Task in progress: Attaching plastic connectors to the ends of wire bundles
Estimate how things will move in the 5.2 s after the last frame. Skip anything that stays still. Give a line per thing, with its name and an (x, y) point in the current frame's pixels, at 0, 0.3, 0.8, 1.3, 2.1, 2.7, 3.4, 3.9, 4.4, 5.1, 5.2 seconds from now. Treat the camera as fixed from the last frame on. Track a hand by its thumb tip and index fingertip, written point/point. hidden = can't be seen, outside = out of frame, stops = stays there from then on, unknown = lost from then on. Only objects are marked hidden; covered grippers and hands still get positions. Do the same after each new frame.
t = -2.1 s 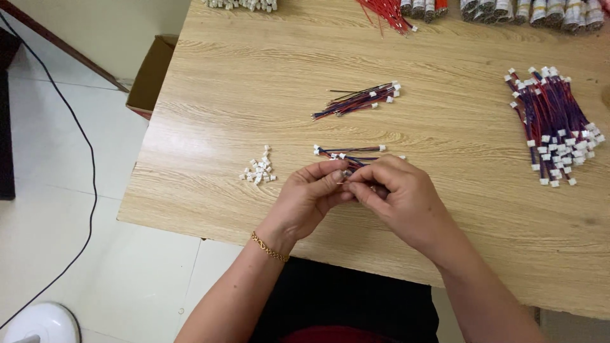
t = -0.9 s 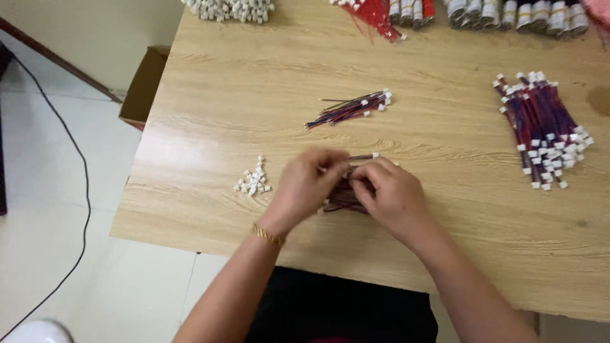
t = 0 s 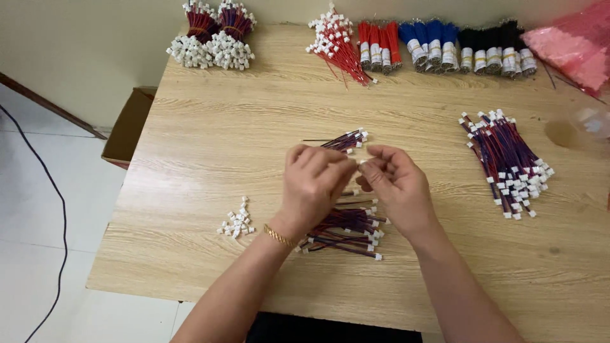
red, blue and black wire set with white connector: (351, 166) (343, 191) (351, 207) (334, 220) (341, 219) (330, 221) (341, 221) (340, 225) (343, 231) stops
small white plastic connector: hidden hidden hidden hidden hidden hidden (249, 199) (283, 203) (324, 225) stops
left hand: (354, 164)/(352, 165) (354, 203)/(352, 166) (313, 215)/(318, 212) (324, 229)/(326, 226) (328, 219)/(330, 219) (321, 225)/(320, 219) (245, 202)/(246, 196) (282, 206)/(281, 197) (317, 223)/(322, 216) (320, 225)/(326, 219) (322, 227)/(328, 221)
right hand: (364, 166)/(367, 153) (367, 189)/(366, 180) (387, 204)/(386, 193) (335, 226)/(334, 216) (346, 224)/(344, 225) (334, 227)/(331, 224) (334, 225)/(333, 225) (333, 232)/(332, 230) (337, 236)/(338, 239) stops

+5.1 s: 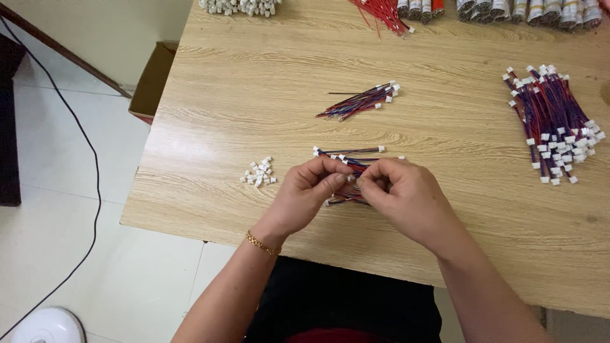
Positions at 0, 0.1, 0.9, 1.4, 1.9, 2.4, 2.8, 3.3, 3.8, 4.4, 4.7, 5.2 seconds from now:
red, blue and black wire set with white connector: (368, 181) (368, 181) (368, 176) (372, 175) (371, 167) hidden hidden hidden hidden hidden hidden hidden
red, blue and black wire set with white connector: hidden hidden hidden hidden hidden (360, 109) (372, 114) (366, 130) (367, 143) (372, 136) (365, 147) (384, 159)
small white plastic connector: (350, 178) (350, 178) (352, 169) (352, 169) (355, 161) hidden hidden hidden hidden hidden hidden hidden
small bunch of wires with connectors on one end: (359, 101) (359, 101) (359, 101) (359, 101) (359, 101) (363, 97) (367, 106) (369, 109) (366, 125) (369, 120) stops
left hand: (344, 175)/(350, 170) (346, 177)/(352, 171) (347, 166)/(352, 162) (346, 166)/(350, 161) (350, 162)/(353, 157) (349, 123)/(347, 106) (349, 113)/(350, 107) (346, 113)/(349, 111) (343, 137)/(359, 136) (309, 97)/(326, 84) (375, 154)/(383, 144) (334, 165)/(339, 165)
right hand: (361, 185)/(364, 189) (360, 184)/(364, 188) (360, 182)/(360, 180) (364, 174)/(368, 178) (362, 164)/(364, 166) (376, 113)/(382, 101) (386, 132)/(392, 126) (387, 142)/(386, 133) (386, 148)/(385, 138) (417, 137)/(414, 133) (385, 146)/(384, 139) (435, 154)/(435, 149)

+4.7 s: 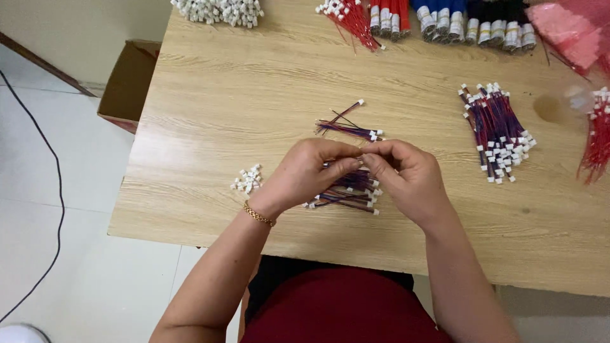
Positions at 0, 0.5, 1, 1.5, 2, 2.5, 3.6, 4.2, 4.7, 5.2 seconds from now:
red, blue and black wire set with white connector: (351, 158) (367, 168) (346, 193) (344, 193) (334, 183) (335, 180) (349, 183) (349, 190) (350, 194) (347, 189)
small white plastic connector: hidden hidden hidden hidden hidden hidden hidden (323, 180) (334, 192) (336, 188)
left hand: (361, 165)/(366, 156) (325, 174)/(328, 173) (343, 194)/(342, 194) (335, 190)/(336, 190) (318, 177)/(324, 178) (321, 179)/(325, 180) (257, 161)/(255, 160) (327, 187)/(322, 171) (336, 197)/(333, 185) (334, 188)/(336, 185)
right hand: (368, 157)/(366, 150) (408, 163)/(408, 159) (350, 194)/(345, 191) (343, 195)/(343, 191) (339, 188)/(339, 189) (339, 181)/(337, 177) (345, 186)/(344, 184) (344, 192)/(345, 192) (346, 196)/(348, 196) (343, 192)/(346, 190)

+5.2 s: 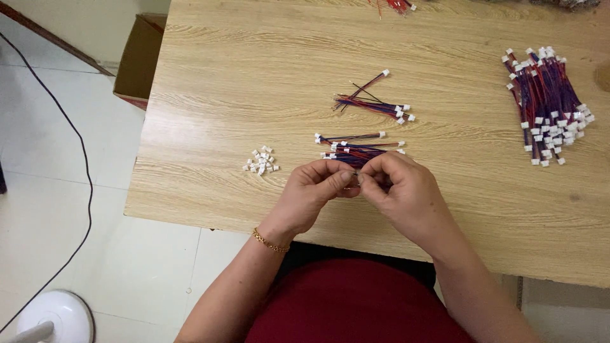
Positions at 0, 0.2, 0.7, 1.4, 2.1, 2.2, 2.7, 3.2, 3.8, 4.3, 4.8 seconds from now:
small white plastic connector: (354, 173) (351, 171) (342, 165) (348, 173) (350, 177) (351, 177) (352, 175) (354, 178) (354, 176) (347, 163) (347, 168)
left hand: (351, 173)/(353, 170) (347, 171)/(350, 168) (339, 167)/(343, 157) (344, 173)/(349, 164) (345, 176)/(351, 168) (346, 177)/(351, 169) (350, 176)/(353, 168) (352, 178)/(354, 170) (350, 176)/(355, 169) (345, 162)/(349, 154) (344, 167)/(348, 159)
right hand: (361, 178)/(365, 176) (358, 174)/(359, 174) (366, 175)/(366, 177) (362, 180)/(362, 182) (365, 182)/(365, 185) (363, 181)/(365, 185) (364, 180)/(366, 184) (364, 183)/(368, 185) (359, 176)/(362, 179) (356, 174)/(354, 169) (359, 171)/(364, 173)

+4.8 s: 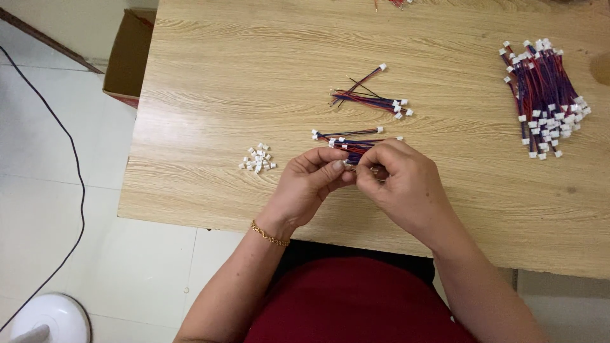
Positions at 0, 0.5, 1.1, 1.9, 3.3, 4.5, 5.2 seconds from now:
red, blue and black wire set with white connector: (368, 171) (364, 167) (358, 158) hidden hidden hidden hidden
red, blue and black wire set with white connector: (360, 82) (360, 82) (367, 75) (383, 80) (379, 137) (359, 143) (352, 145)
left hand: (342, 163)/(346, 155) (344, 163)/(346, 156) (375, 78)/(361, 68) (389, 90)/(391, 47) (339, 147)/(343, 146) (345, 142)/(348, 141) (340, 143)/(344, 142)
right hand: (358, 167)/(363, 169) (353, 161)/(356, 166) (344, 155)/(348, 150) (407, 81)/(412, 69) (414, 121)/(423, 108) (367, 147)/(365, 146) (358, 148)/(356, 142)

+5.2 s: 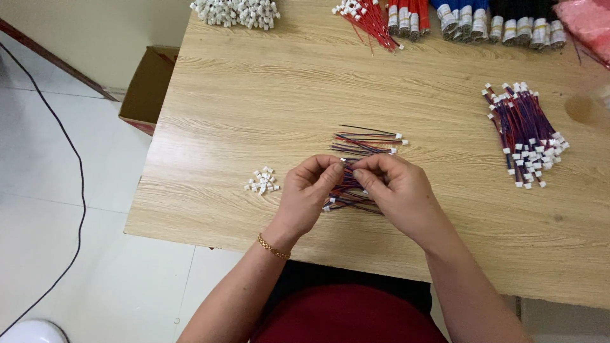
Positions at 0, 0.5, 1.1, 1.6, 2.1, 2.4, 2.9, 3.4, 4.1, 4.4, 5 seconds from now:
red, blue and black wire set with white connector: (352, 169) (350, 170) (349, 173) (347, 179) (357, 191) (351, 193) (357, 191) (368, 194) (368, 195) (365, 196) (359, 187)
small white plastic connector: hidden hidden hidden hidden hidden hidden (331, 176) (342, 184) (344, 187) (347, 187) (340, 177)
left hand: (341, 166)/(344, 167) (336, 169)/(337, 165) (333, 170)/(340, 169) (337, 172)/(340, 171) (282, 181)/(280, 170) (279, 188)/(276, 185) (324, 178)/(331, 170) (335, 180)/(346, 179) (337, 181)/(345, 183) (338, 185)/(341, 189) (333, 173)/(337, 175)
right hand: (357, 171)/(355, 166) (352, 174)/(348, 166) (348, 177)/(351, 176) (344, 180)/(347, 179) (349, 195)/(351, 192) (341, 195)/(343, 194) (348, 192)/(350, 194) (358, 191)/(359, 191) (358, 190)/(358, 191) (355, 191)/(357, 193) (348, 186)/(342, 177)

